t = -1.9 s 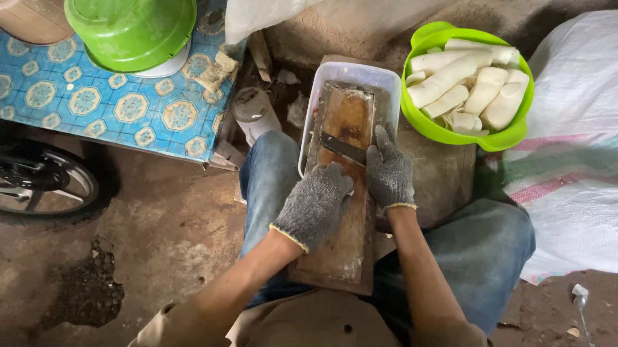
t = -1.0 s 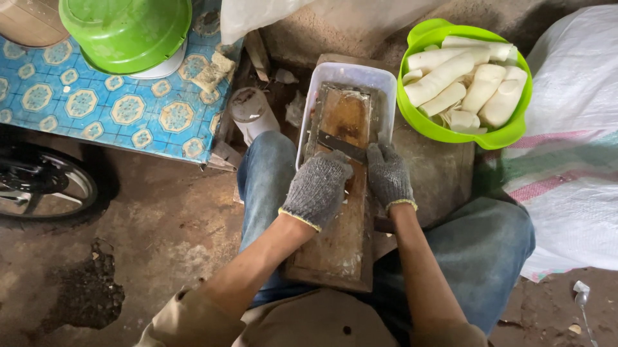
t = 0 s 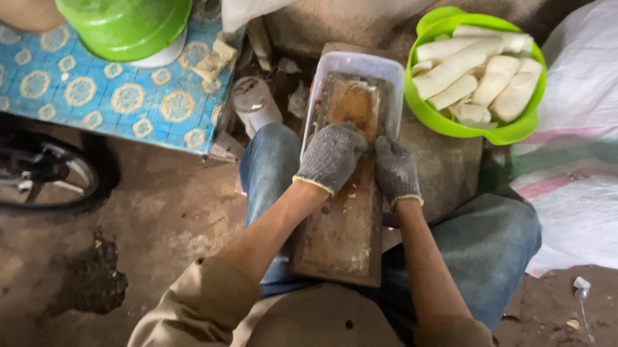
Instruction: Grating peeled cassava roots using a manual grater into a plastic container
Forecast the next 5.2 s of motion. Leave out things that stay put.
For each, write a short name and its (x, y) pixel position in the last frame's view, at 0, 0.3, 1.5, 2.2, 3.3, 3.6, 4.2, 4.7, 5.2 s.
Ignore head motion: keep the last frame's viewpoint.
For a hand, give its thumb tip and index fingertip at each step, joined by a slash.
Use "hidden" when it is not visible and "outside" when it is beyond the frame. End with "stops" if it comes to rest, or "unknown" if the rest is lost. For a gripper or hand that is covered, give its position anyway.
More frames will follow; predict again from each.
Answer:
left hand: (361, 144)/(360, 150) (363, 151)/(366, 149) (365, 102)/(365, 103) (365, 101)/(365, 101) (363, 101)/(357, 106) (360, 107)/(355, 111) (358, 124)/(353, 126) (358, 145)/(354, 146) (344, 170)/(344, 169)
right hand: (379, 140)/(380, 140) (376, 142)/(378, 145) (343, 141)/(377, 116) (345, 141)/(369, 116) (373, 137)/(383, 126) (372, 133)/(378, 131) stops

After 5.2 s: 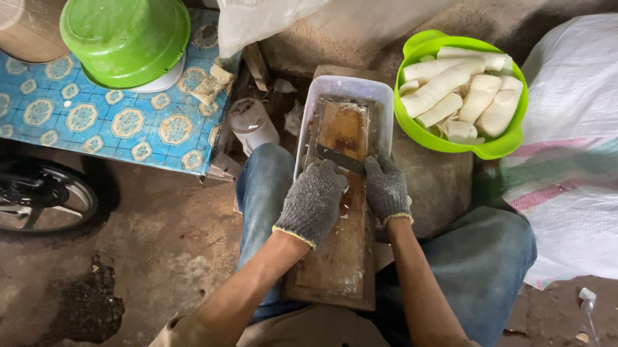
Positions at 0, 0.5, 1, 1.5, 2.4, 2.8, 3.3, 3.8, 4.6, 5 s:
small peeled cassava stub: (345, 190) hidden hidden hidden (351, 160) (354, 144) (357, 127) hidden hidden (348, 164)
left hand: (336, 192)/(337, 191) (340, 182)/(344, 181) (343, 168)/(347, 173) (351, 170)/(355, 170) (353, 167)/(349, 155) (355, 146)/(353, 143) (352, 125)/(357, 122) (354, 125)/(354, 121) (354, 138)/(353, 134) (344, 166)/(345, 162)
right hand: (368, 155)/(372, 154) (366, 153)/(372, 152) (368, 155)/(370, 154) (368, 155)/(372, 153) (365, 151)/(369, 152) (353, 154)/(360, 152) (336, 160)/(370, 138) (339, 161)/(370, 136) (366, 157)/(376, 143) (364, 157)/(372, 148)

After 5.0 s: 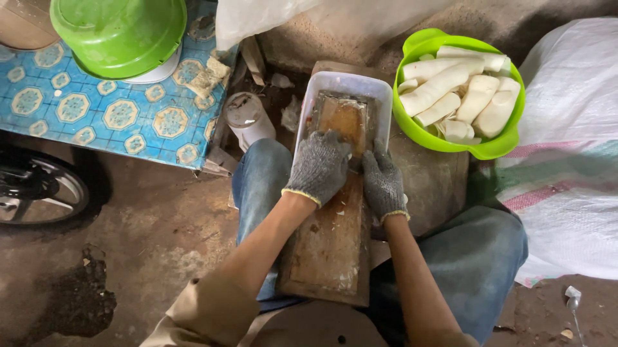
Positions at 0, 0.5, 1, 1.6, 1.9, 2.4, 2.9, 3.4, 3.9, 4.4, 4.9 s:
small peeled cassava stub: (349, 157) (343, 181) (346, 175) (351, 165) (352, 164) (356, 159) (354, 156) (359, 134) (356, 119) (355, 128) (354, 137)
left hand: (345, 158)/(346, 155) (336, 183)/(339, 184) (333, 179)/(338, 180) (346, 163)/(342, 171) (348, 166)/(353, 161) (355, 166)/(351, 159) (351, 162)/(349, 156) (357, 136)/(354, 132) (354, 116)/(355, 114) (350, 114)/(353, 111) (344, 122)/(345, 122)

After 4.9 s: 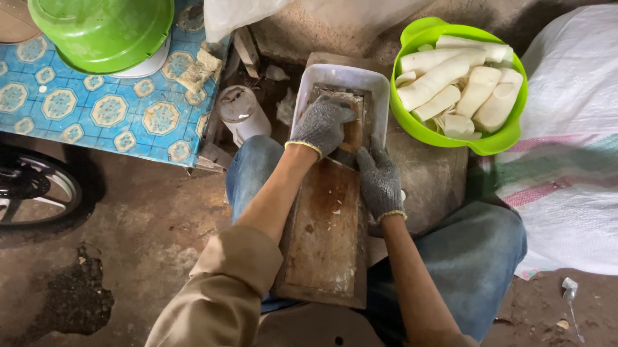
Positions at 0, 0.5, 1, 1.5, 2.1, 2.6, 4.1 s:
small peeled cassava stub: (348, 137) (347, 148) (341, 178) (337, 195) hidden hidden (347, 158)
left hand: (337, 121)/(338, 122) (343, 146)/(338, 149) (339, 182)/(333, 177) (345, 202)/(338, 189) (334, 181)/(336, 182) (345, 165)/(346, 170) (343, 161)/(344, 150)

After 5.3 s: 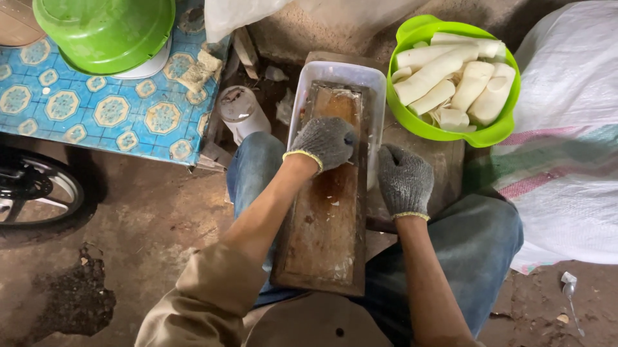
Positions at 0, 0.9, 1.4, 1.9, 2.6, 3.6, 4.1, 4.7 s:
short peeled cassava root piece: (432, 98) (432, 98) (432, 98) (432, 98) hidden hidden (454, 108) (422, 116)
left hand: (347, 146)/(349, 148) (376, 144)/(373, 146) (377, 146)/(374, 152) (390, 134)/(383, 135) (457, 105)/(461, 95) (448, 112)/(444, 92) (449, 123)/(456, 97) (433, 123)/(429, 81)
right hand: (381, 151)/(383, 148) (380, 155)/(383, 149) (383, 157)/(386, 152) (386, 158)/(387, 156) (445, 128)/(445, 128) (465, 128)/(464, 118) (459, 127)/(467, 118) (439, 134)/(438, 121)

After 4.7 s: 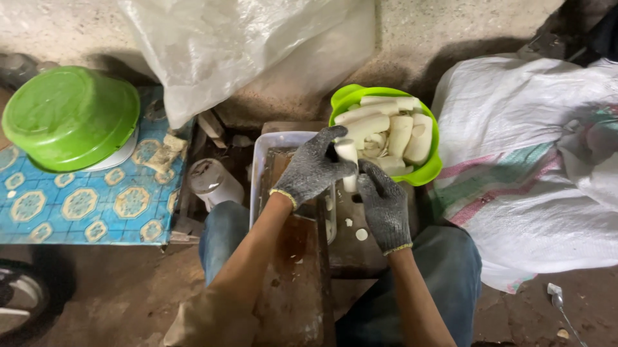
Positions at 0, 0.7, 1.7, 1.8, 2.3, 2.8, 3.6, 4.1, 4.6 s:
short peeled cassava root piece: (347, 162) (302, 192) (308, 177) (309, 175) (312, 184) (309, 184) (313, 186) (307, 182) (298, 193)
left hand: (355, 168)/(347, 133) (298, 177)/(297, 198) (313, 171)/(301, 153) (312, 182)/(304, 157) (317, 176)/(308, 161) (311, 168)/(308, 160) (306, 201)/(311, 175) (306, 203)/(296, 168) (304, 229)/(299, 170)
right hand: (364, 175)/(363, 163) (289, 205)/(305, 179) (307, 201)/(313, 171) (307, 201)/(324, 164) (300, 190)/(319, 168) (299, 194)/(318, 172) (302, 205)/(321, 160) (298, 190)/(340, 153) (291, 200)/(311, 168)

